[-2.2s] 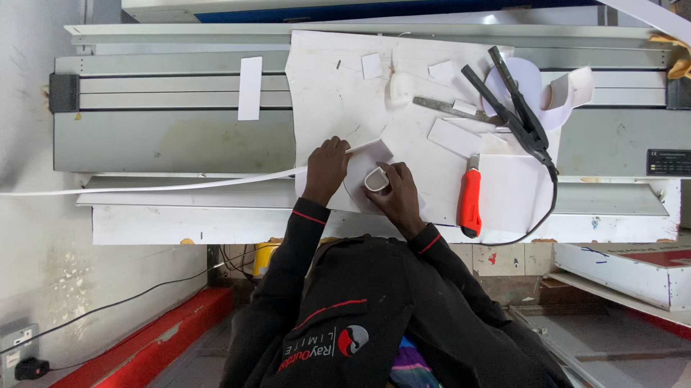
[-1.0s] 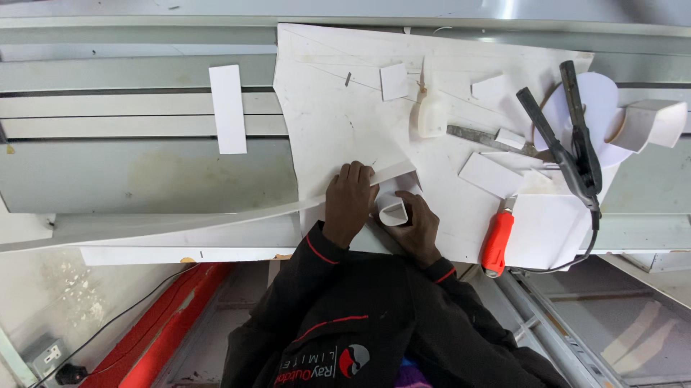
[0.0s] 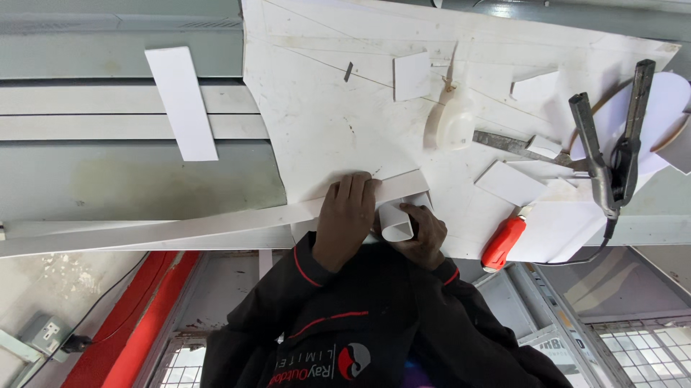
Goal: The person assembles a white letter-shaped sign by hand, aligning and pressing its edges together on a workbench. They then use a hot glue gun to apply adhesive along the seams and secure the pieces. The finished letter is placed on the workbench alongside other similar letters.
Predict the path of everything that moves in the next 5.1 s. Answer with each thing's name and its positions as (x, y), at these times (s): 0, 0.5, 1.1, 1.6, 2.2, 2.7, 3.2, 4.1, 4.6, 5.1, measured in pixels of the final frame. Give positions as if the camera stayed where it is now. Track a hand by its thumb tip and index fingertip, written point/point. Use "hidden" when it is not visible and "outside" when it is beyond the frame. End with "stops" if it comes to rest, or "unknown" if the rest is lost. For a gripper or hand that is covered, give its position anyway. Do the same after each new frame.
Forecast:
white letter P sign piece: (395, 219) (393, 219) (393, 215) (391, 218) (389, 244) (393, 220) (392, 214) (388, 217) stops
long white plastic strip: (221, 226) (223, 224) (225, 214) (219, 219) (186, 263) (163, 257) (154, 254) stops
small translucent glue bottle: (452, 123) (452, 123) (452, 123) (452, 123) (452, 123) (445, 121) (462, 242) (419, 225) stops
left hand: (374, 189)/(371, 183) (370, 184)/(367, 182) (371, 189)/(373, 181) (369, 189)/(369, 183) (362, 191)/(364, 187) (355, 189)/(361, 188) (365, 186)/(356, 183) (366, 191)/(357, 189) stops
right hand: (380, 223)/(402, 205) (380, 239)/(408, 211) (420, 193)/(423, 173) (408, 193)/(417, 170) (432, 252)/(435, 196) (437, 150)/(465, 127) (452, 274)/(477, 262) (408, 243)/(429, 245) (408, 241)/(429, 243) (405, 246)/(424, 249)

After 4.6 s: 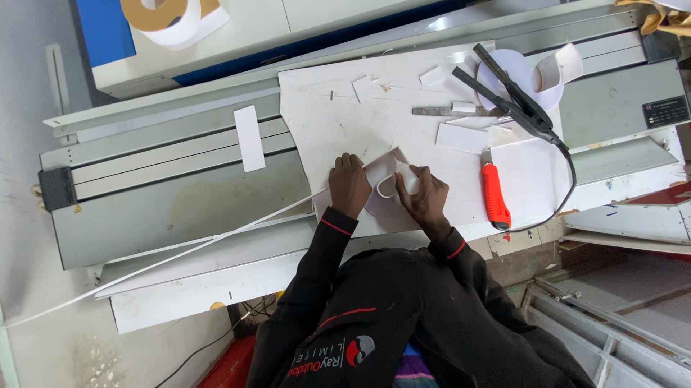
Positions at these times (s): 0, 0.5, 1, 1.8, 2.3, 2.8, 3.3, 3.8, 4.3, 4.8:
small translucent glue bottle: (407, 178) (404, 178) (393, 177) (402, 181) (443, 145) (425, 138) stops
right hand: (396, 174)/(412, 172) (394, 175)/(408, 173) (380, 173)/(394, 167) (390, 180)/(396, 169) (435, 145)/(458, 145) (384, 198)/(421, 150) (374, 198)/(400, 144) (375, 206)/(393, 137) (374, 203)/(391, 137) (376, 202)/(405, 132)

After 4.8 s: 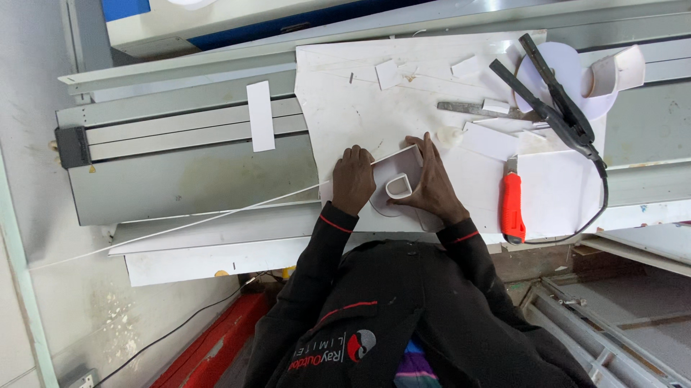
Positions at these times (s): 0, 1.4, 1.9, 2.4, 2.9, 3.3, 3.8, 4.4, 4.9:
white letter P sign piece: (397, 189) (393, 182) (392, 182) (389, 171) (390, 166) (389, 168) (389, 168) (388, 169) (391, 176)
long white plastic strip: (232, 212) (231, 204) (240, 187) (258, 162) (266, 152) (261, 157) (259, 160) (257, 167) (244, 189)
left hand: (372, 166)/(367, 163) (373, 153)/(370, 153) (371, 151)/(371, 150) (368, 156)/(369, 153) (371, 154)/(372, 150) (370, 154)/(369, 153) (366, 156)/(368, 153) (365, 161)/(366, 155) (365, 163)/(365, 153)
right hand: (385, 201)/(425, 131) (379, 192)/(424, 136) (385, 195)/(411, 136) (407, 147)/(406, 147) (407, 142)/(402, 138) (406, 139)/(402, 136) stops

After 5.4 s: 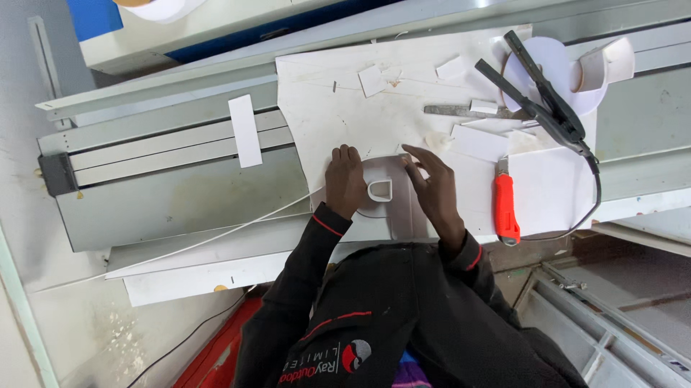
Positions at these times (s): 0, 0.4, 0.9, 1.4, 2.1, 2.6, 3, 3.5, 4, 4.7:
white letter P sign piece: (385, 194) (386, 192) (383, 191) (381, 194) (383, 193) (383, 193) (388, 191) (387, 189) (386, 188) (368, 197)
long white plastic strip: (227, 233) (222, 232) (219, 232) (216, 233) (217, 230) (222, 230) (222, 231) (225, 229) (223, 235) (221, 215)
small translucent glue bottle: (437, 142) (443, 142) (411, 186) (394, 175) (403, 174) (395, 172) (447, 154) (425, 132) stops
left hand: (355, 175)/(353, 162) (355, 174)/(354, 162) (357, 174)/(354, 160) (356, 173)/(354, 158) (356, 174)/(355, 159) (354, 171)/(353, 159) (354, 171)/(353, 161) (353, 168)/(353, 160) (354, 165)/(353, 157) (360, 155)/(358, 153)
right hand: (401, 161)/(402, 150) (432, 144)/(448, 142) (396, 193)/(417, 191) (381, 178)/(400, 176) (393, 177)/(411, 179) (384, 176)/(401, 173) (435, 162)/(450, 148) (400, 187)/(410, 158) (392, 204)/(383, 154) (367, 206)/(389, 161)

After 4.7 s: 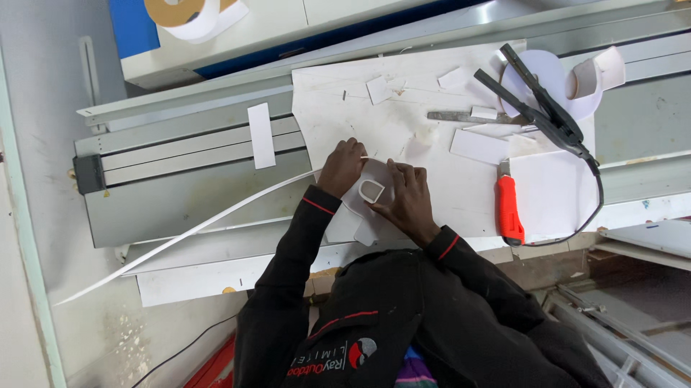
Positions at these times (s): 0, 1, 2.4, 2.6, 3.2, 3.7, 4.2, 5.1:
long white plastic strip: (232, 209) (249, 189) (262, 183) (263, 184) (253, 185) (230, 207) (219, 221) (214, 221)
small translucent glue bottle: (424, 138) (424, 138) (424, 138) (424, 138) (424, 138) (424, 138) (400, 183) (386, 183)
left hand: (363, 159)/(361, 158) (355, 169)/(351, 162) (358, 170)/(354, 166) (359, 172)/(354, 166) (351, 164)/(350, 162) (349, 162)/(349, 163) (352, 164)/(348, 162) (347, 167)/(348, 159)
right hand: (369, 204)/(389, 161) (369, 208)/(384, 166) (370, 201)/(384, 167) (367, 202)/(385, 165) (365, 200)/(386, 160) (405, 143)/(440, 114) (382, 188)/(395, 172) (372, 185)/(380, 175)

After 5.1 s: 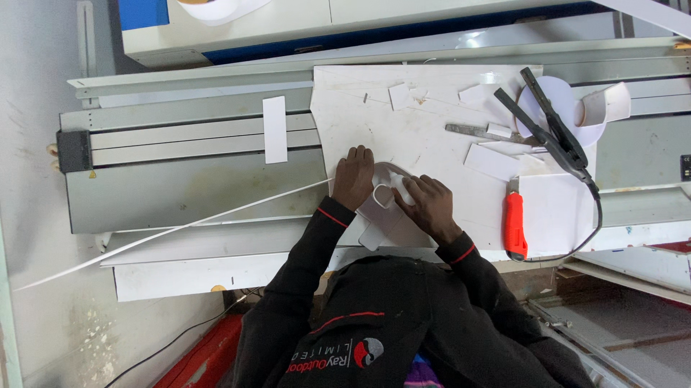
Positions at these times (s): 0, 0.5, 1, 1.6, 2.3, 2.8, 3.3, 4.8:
white letter P sign piece: (382, 204) (383, 202) (383, 202) (387, 201) (380, 203) (373, 207) (369, 204) (368, 197)
long white plastic strip: (221, 214) (220, 214) (227, 212) (234, 213) (228, 215) (234, 199) (242, 183) (271, 181)
small translucent glue bottle: (403, 190) (409, 198) (409, 195) (438, 151) (426, 149) stops
left hand: (365, 170)/(368, 162) (365, 170)/(367, 164) (366, 169)/(367, 164) (367, 172)/(365, 162) (365, 166)/(367, 160) (379, 165)/(378, 162) (373, 167)/(372, 167) (349, 181)/(345, 174)
right hand: (393, 191)/(402, 182) (398, 201)/(405, 190) (400, 200)/(408, 188) (433, 156)/(449, 142) (409, 181)/(411, 181) (409, 189)/(405, 190) (398, 192)/(397, 195) (393, 174)/(394, 180)

